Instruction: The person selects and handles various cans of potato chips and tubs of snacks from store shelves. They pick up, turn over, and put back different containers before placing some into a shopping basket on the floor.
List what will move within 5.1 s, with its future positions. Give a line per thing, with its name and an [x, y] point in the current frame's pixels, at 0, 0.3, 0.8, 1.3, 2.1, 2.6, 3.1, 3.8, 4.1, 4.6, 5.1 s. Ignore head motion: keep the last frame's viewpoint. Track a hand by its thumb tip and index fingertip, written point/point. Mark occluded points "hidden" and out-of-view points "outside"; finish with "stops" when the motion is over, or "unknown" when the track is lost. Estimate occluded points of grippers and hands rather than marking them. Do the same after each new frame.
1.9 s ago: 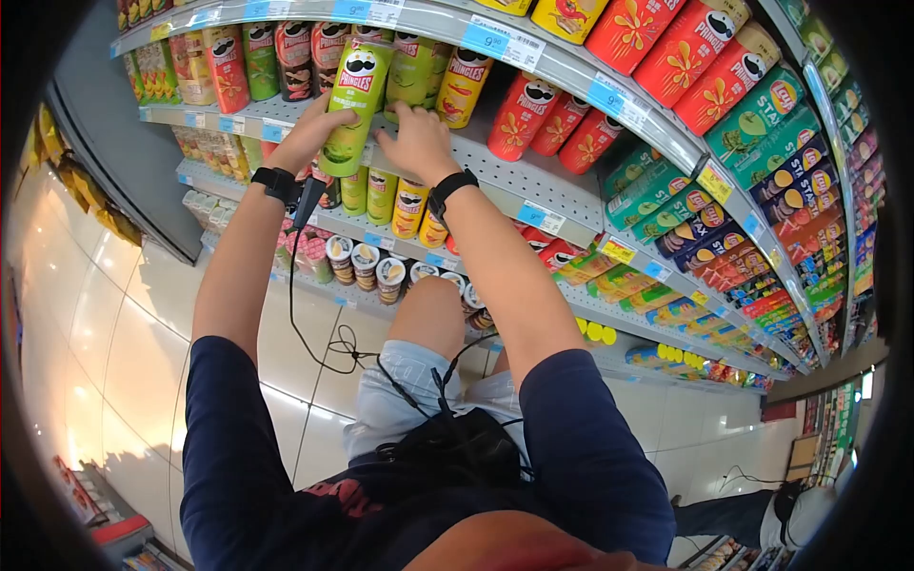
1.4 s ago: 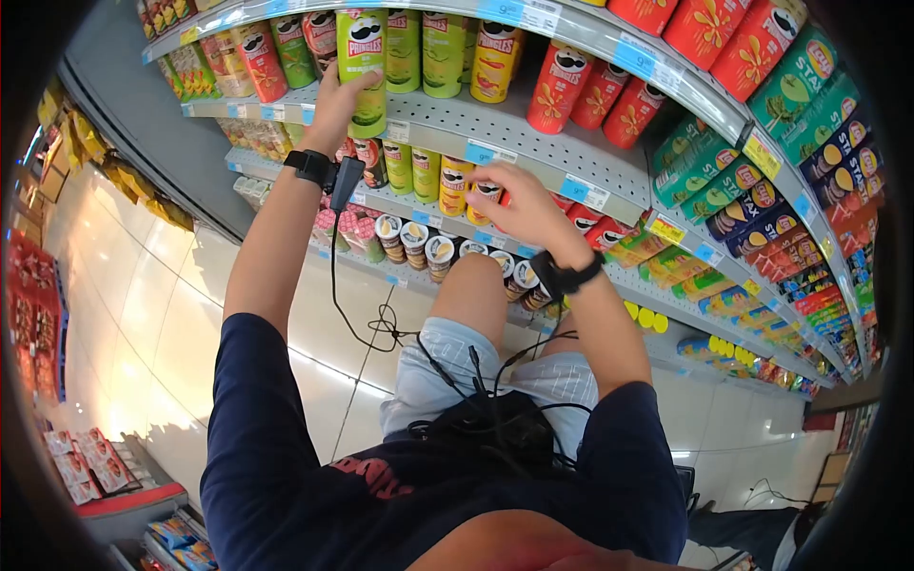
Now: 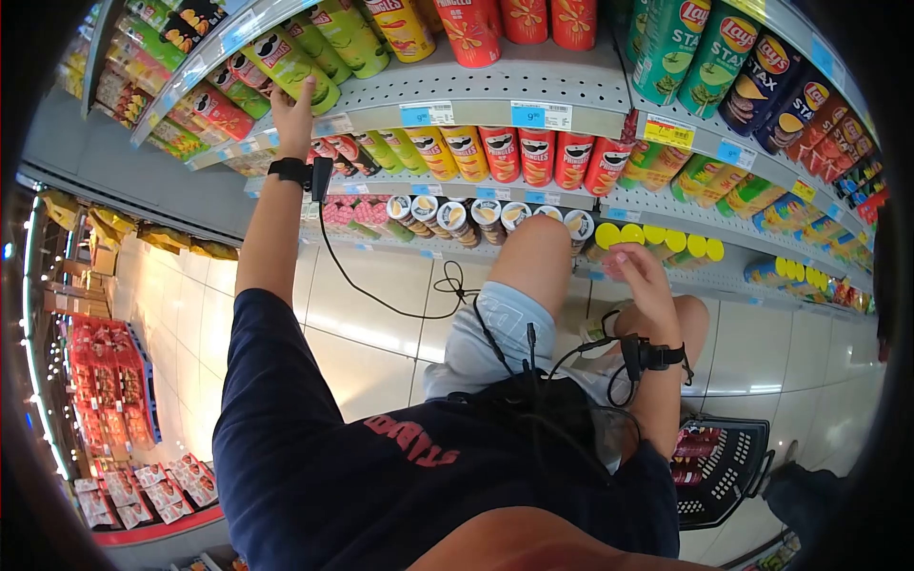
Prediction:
green Pringles can: hidden hidden hidden [652, 484] [653, 483] [640, 471] [742, 483] [470, 219] [307, 84] [329, 68] [348, 58]
left hand: [309, 79]/[295, 77] [311, 98]/[302, 87] [399, 192]/[360, 172] [421, 207]/[394, 176] [457, 218]/[448, 189] [464, 229]/[447, 200] [474, 225]/[475, 195] [448, 237]/[421, 165] [351, 116]/[319, 105] [352, 81]/[331, 72] [356, 70]/[333, 58]
right hand: [619, 256]/[611, 250] [688, 289]/[681, 276] [720, 470]/[717, 464] [668, 429]/[676, 432] [664, 477]/[662, 480] [639, 464]/[640, 468] [722, 516]/[746, 511] [593, 316]/[615, 203] [615, 263]/[610, 225] [616, 247]/[609, 237] [607, 255]/[608, 247]

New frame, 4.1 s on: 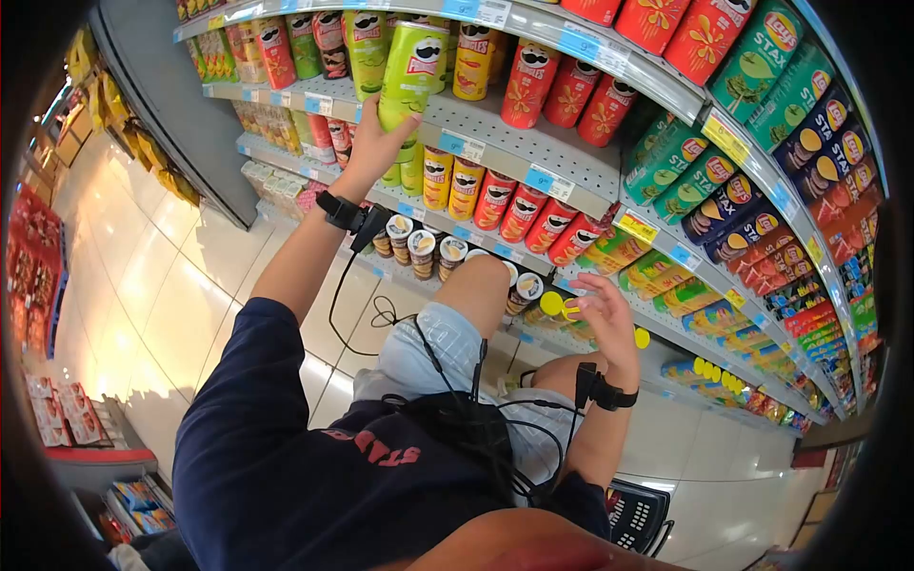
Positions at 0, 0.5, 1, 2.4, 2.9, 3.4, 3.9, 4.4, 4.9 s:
green Pringles can: [410, 74] [421, 72] [436, 72] [410, 61] [412, 61] [410, 65] [410, 57] stops
left hand: [418, 118]/[389, 95] [427, 92]/[411, 74] [435, 84]/[418, 64] [416, 98]/[389, 81] [417, 105]/[393, 83] [417, 106]/[391, 84] [471, 311]/[499, 275] [478, 320]/[476, 295] [479, 325]/[476, 297]
right hand: [580, 304]/[582, 276] [570, 303]/[565, 295] [557, 310]/[558, 306] [559, 318]/[561, 315] [558, 320]/[560, 316] [558, 322]/[561, 318] [675, 466]/[673, 459] [571, 489]/[582, 495] [598, 510]/[594, 515]

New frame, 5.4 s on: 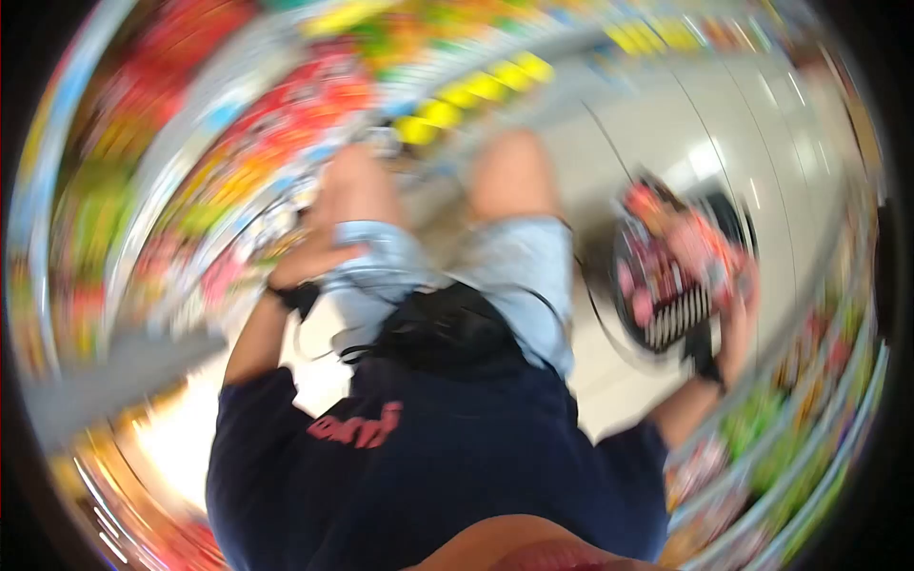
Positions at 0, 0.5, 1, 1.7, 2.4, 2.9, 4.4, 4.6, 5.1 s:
red and black Pringles can: [685, 236] [223, 321] [85, 350] [73, 293] [74, 272] [74, 264] [80, 271] stops
left hand: [360, 262]/[352, 214] [257, 336]/[194, 306] [98, 340]/[88, 350] [79, 277]/[72, 282] [81, 259]/[75, 262] [85, 247]/[80, 253] [81, 269]/[74, 273] [81, 276]/[72, 280] [117, 300]/[104, 305]
right hand: [730, 284]/[732, 253] [258, 314]/[210, 266] [349, 183]/[338, 155] [487, 191]/[485, 175] [477, 191]/[475, 178] [464, 191]/[465, 178] [447, 191]/[450, 183] [445, 192]/[448, 183] [571, 168]/[566, 163]

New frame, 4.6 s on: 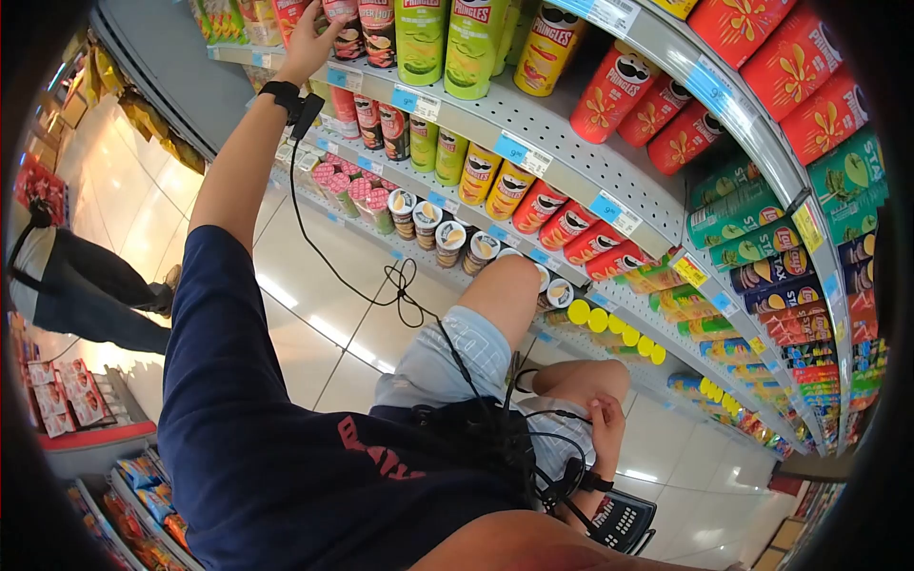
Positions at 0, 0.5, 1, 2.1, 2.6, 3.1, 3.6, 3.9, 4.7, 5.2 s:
red and black Pringles can: hidden hidden [551, 506] [595, 524] [661, 448] [497, 309] [329, 43] [337, 22] [340, 43] [342, 37]
left hand: [340, 19]/[326, 0] [324, 86]/[306, 63] [475, 339]/[485, 310] [482, 329]/[484, 279] [515, 349]/[535, 299] [463, 318]/[469, 263] [350, 59]/[330, 43] [350, 49]/[341, 44] [357, 49]/[345, 38] [357, 44]/[347, 35]
right hand: [594, 402]/[596, 397] [641, 451]/[638, 444] [568, 526]/[560, 527] [597, 549]/[594, 542] [662, 498]/[686, 461] [581, 388]/[592, 329] [660, 420]/[663, 404] [646, 428]/[651, 413] [634, 426]/[638, 412] [628, 421]/[632, 408]

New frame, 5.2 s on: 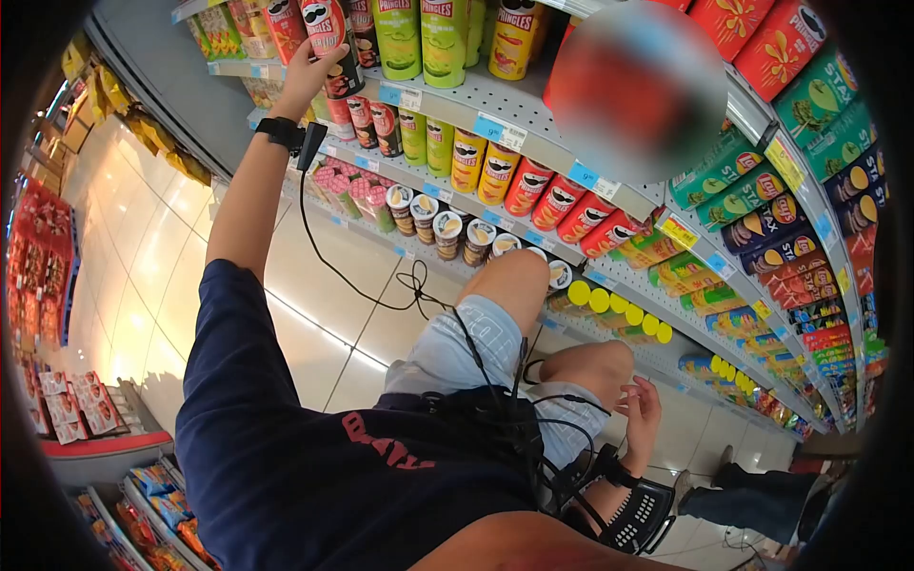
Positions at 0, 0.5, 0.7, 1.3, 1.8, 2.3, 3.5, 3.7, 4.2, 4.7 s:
red and black Pringles can: [330, 43] [320, 44] [323, 44] [328, 48] [312, 49] [334, 43] hidden hidden [330, 22] [330, 22]
yellow Pringles can: hidden hidden hidden hidden hidden hidden [558, 516] [553, 520] [599, 516] [675, 501]
left hand: [343, 48]/[334, 41] [328, 48]/[328, 46] [327, 47]/[326, 44] [323, 35]/[330, 29] [309, 33]/[313, 27] [332, 26]/[332, 18] [340, 25]/[327, 14] [335, 54]/[322, 35] [358, 204]/[346, 173] [580, 305]/[611, 272]
right hand: [632, 391]/[635, 377] [625, 396]/[630, 382] [625, 394]/[629, 382] [625, 385]/[628, 375] [620, 380]/[622, 369] [616, 382]/[619, 372] [572, 525]/[569, 527] [562, 514]/[563, 517] [579, 512]/[578, 518] [666, 530]/[681, 526]

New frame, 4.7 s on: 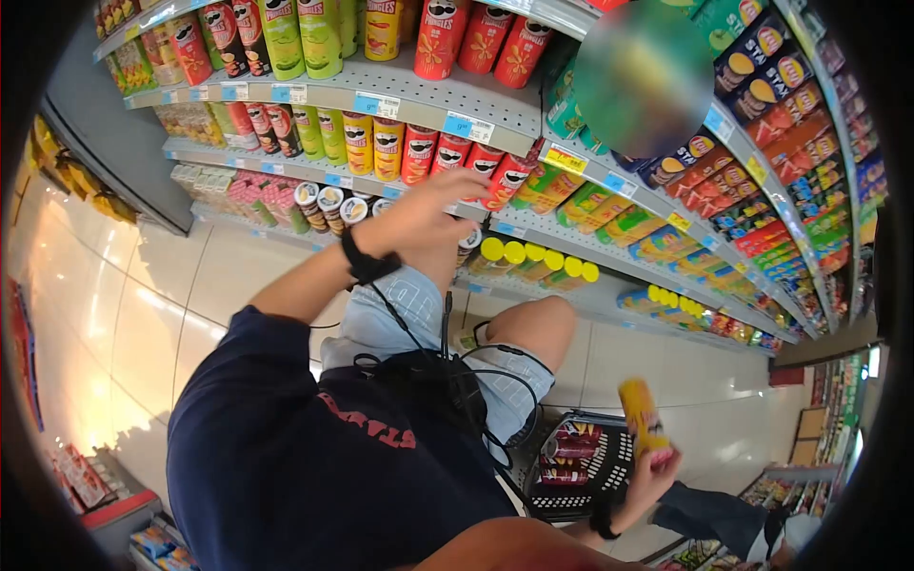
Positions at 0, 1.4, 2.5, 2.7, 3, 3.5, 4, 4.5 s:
yellow Pringles can: [644, 418] [382, 44] [374, 45] [373, 49] [375, 34] stops
left hand: [466, 230]/[486, 193] [395, 50]/[377, 30] [392, 41]/[365, 23] [390, 48]/[364, 27] [386, 50]/[350, 20] [370, 72]/[349, 53] [416, 251]/[428, 236] [402, 243]/[407, 225]
right hand: [644, 448]/[660, 442] [579, 358]/[586, 344] [578, 353]/[585, 339] [585, 354]/[591, 342] [590, 360]/[597, 348] [631, 437]/[625, 432] [571, 444]/[562, 448] [560, 439]/[550, 445]

